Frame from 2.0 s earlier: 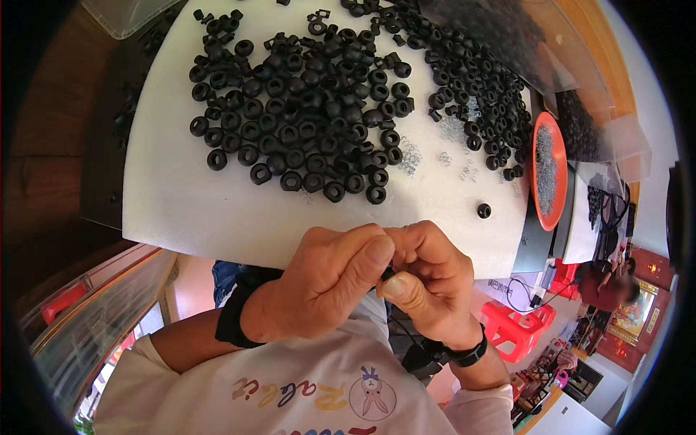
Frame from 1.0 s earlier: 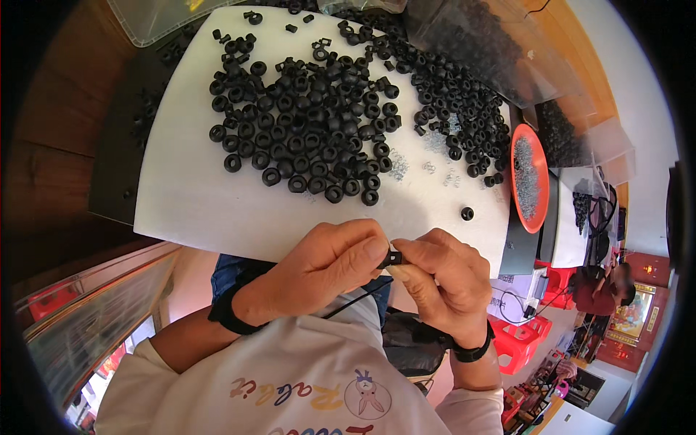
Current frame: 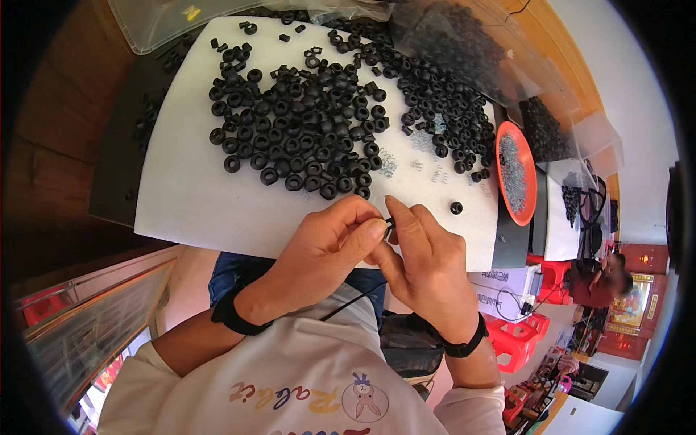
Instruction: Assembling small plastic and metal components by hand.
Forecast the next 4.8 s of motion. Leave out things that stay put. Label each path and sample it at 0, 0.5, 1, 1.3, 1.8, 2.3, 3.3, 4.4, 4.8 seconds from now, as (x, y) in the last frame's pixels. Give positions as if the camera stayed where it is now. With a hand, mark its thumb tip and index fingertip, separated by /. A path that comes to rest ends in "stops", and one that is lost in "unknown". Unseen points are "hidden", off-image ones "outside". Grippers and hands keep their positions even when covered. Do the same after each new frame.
black plastic cord lock assembly: (387, 226) (385, 219) (387, 219) (386, 217) (384, 222) (380, 223) (379, 248) (361, 243) (364, 254)
left hand: (380, 224)/(384, 232) (377, 220)/(379, 222) (378, 219)/(384, 222) (377, 220)/(378, 224) (376, 222)/(381, 227) (367, 209)/(377, 227) (371, 218)/(376, 248) (359, 209)/(371, 247) (364, 206)/(368, 258)
right hand: (373, 243)/(390, 203) (372, 236)/(391, 200) (380, 236)/(398, 197) (383, 233)/(396, 198) (397, 220)/(395, 207) (391, 235)/(387, 220) (384, 267)/(396, 247) (355, 256)/(359, 222) (363, 270)/(364, 233)

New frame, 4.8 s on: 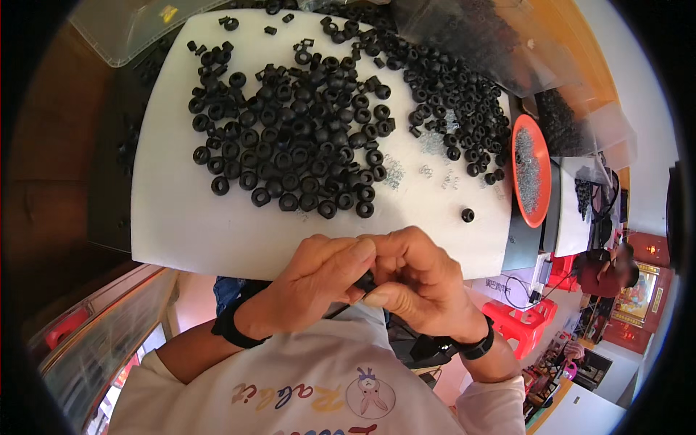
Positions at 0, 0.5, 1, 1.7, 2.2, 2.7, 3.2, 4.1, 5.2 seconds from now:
black plastic cord lock assembly: (365, 282) (367, 273) (365, 265) (597, 64) hidden hidden hidden hidden hidden
round black plastic shell: hidden hidden hidden hidden hidden hidden hidden (412, 110) (404, 130)
left hand: (365, 232)/(371, 283) (369, 237)/(369, 283) (358, 226)/(380, 268) (363, 242)/(363, 283) (373, 250)/(367, 288) (379, 257)/(367, 293) stops
right hand: (364, 298)/(366, 257) (363, 286)/(363, 249) (360, 285)/(364, 234) (595, 83)/(580, 67) (471, 101)/(458, 68) (429, 109)/(411, 85) (423, 116)/(407, 92) (421, 122)/(412, 102) (415, 108)/(407, 92)

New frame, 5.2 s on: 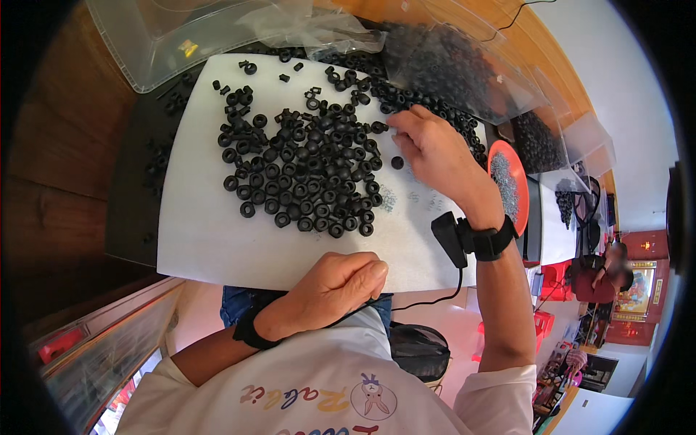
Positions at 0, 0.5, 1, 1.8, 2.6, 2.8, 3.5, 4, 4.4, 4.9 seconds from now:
round black plastic shell: (397, 163) (397, 163) (398, 186) (382, 256) (381, 262) (380, 261) (381, 253) (378, 248) (380, 241) (396, 208)
small metal spring: hidden hidden hidden hidden hidden hidden hidden (409, 208) (413, 218) (398, 229)
left hand: (381, 266)/(374, 294) (381, 264)/(372, 292) (379, 258)/(376, 280) (375, 256)/(383, 258) (373, 262)/(381, 266) (372, 261)/(379, 268) (373, 254)/(382, 256) (369, 248)/(380, 251) (372, 241)/(380, 247) (377, 236)/(385, 238)
right hand: (402, 144)/(395, 130) (406, 152)/(398, 135) (404, 198)/(409, 181) (396, 266)/(394, 246) (408, 209)/(406, 189) (420, 207)/(417, 191) (413, 204)/(410, 190) (415, 211)/(415, 203) (421, 225)/(418, 211) (400, 232)/(400, 230)

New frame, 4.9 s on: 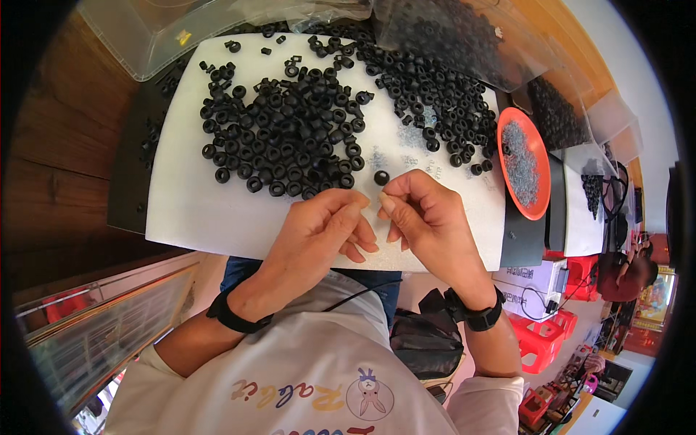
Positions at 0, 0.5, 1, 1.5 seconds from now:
small metal spring: (381, 196) (399, 197) (393, 207) (393, 207)
left hand: (357, 204)/(371, 208) (364, 218)/(373, 225) (366, 229)/(374, 238) (363, 234)/(376, 241)
right hand: (387, 202)/(389, 200) (402, 199)/(404, 208) (427, 172)/(424, 161) (394, 112)/(381, 94)

